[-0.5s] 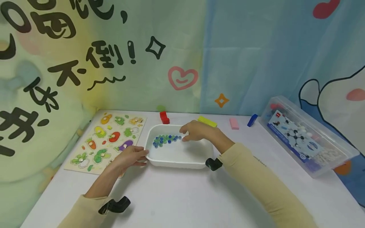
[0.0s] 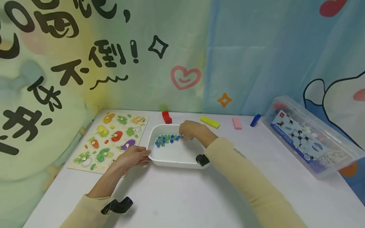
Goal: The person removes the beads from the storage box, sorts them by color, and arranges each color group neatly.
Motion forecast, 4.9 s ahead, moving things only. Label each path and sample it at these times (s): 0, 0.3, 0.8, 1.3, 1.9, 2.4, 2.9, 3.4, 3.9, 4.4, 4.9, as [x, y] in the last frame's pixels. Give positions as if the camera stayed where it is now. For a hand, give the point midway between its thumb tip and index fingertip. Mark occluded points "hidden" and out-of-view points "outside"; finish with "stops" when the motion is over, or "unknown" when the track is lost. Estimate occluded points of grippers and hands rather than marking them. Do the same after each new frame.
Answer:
blue glass marble: [182, 136] [181, 136] [184, 133] [186, 130] [224, 138] [224, 150] stops
right hand: [187, 137] [188, 138] [189, 140] [191, 131] [227, 138] [228, 149] [227, 149] [229, 140] [202, 126] [183, 136] [182, 140]

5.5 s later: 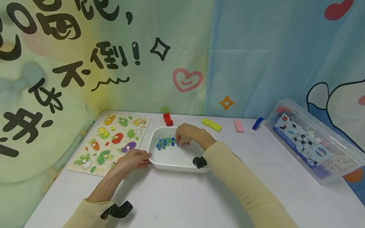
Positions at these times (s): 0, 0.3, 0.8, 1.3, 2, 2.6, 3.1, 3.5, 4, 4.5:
blue glass marble: [178, 142] [181, 136] [221, 131] [231, 151] stops
blue glass marble: [180, 140] [180, 140] [180, 140] [180, 140] [180, 140] [180, 140] [180, 140] [180, 140] [179, 140] [195, 138]
right hand: [183, 144] [187, 136] [224, 132] [234, 150] [232, 152] [232, 141] [197, 130] [184, 139] [184, 140] [188, 143]

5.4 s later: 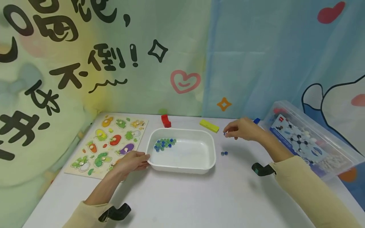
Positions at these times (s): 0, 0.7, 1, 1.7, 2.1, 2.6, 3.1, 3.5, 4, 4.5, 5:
blue glass marble: [225, 134] [229, 153] stops
blue glass marble: [170, 146] [170, 146] [170, 146] [170, 146] [170, 146] [170, 146] [169, 145] [169, 146] [184, 137] [201, 127] [233, 146]
right hand: [228, 134] [232, 152] [232, 152] [234, 149] [225, 134] [184, 134] [175, 145] [175, 146] [174, 143] [205, 128] [237, 145]

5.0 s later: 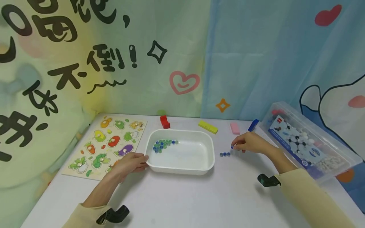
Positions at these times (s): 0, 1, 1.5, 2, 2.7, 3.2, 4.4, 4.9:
blue glass marble: [173, 142] [173, 142] [173, 142] [173, 142] [173, 142] [174, 143] [235, 141] [237, 154]
right hand: [235, 146] [236, 153] [237, 151] [221, 132] [178, 140] [179, 144] [236, 141] [240, 153]

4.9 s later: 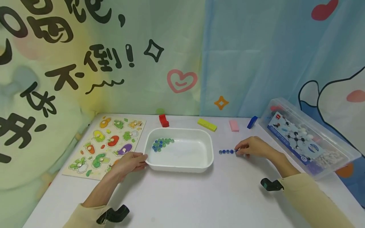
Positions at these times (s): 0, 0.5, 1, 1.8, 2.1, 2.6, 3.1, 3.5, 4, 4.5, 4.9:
blue glass marble: [161, 142] [161, 142] [161, 142] [161, 142] [161, 142] [161, 142] [159, 145] [167, 138] [214, 127] [241, 151] [239, 151]
right hand: [239, 150] [237, 152] [236, 151] [204, 130] [175, 135] [167, 144] [166, 146] [171, 139] [218, 128] [244, 149] [242, 151]

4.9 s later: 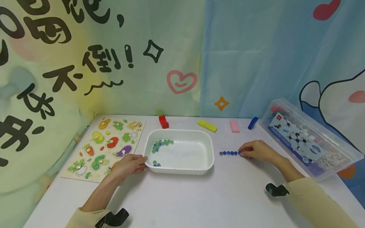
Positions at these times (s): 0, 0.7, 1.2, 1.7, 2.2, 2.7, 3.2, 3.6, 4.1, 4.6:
blue glass marble: [157, 144] [157, 144] [157, 144] [157, 144] [157, 144] [159, 145] [180, 134] [228, 135] [245, 152] [244, 154]
right hand: [242, 152] [242, 153] [238, 142] [181, 135] [166, 144] [166, 146] [186, 135] [231, 137] [248, 151] [246, 154]

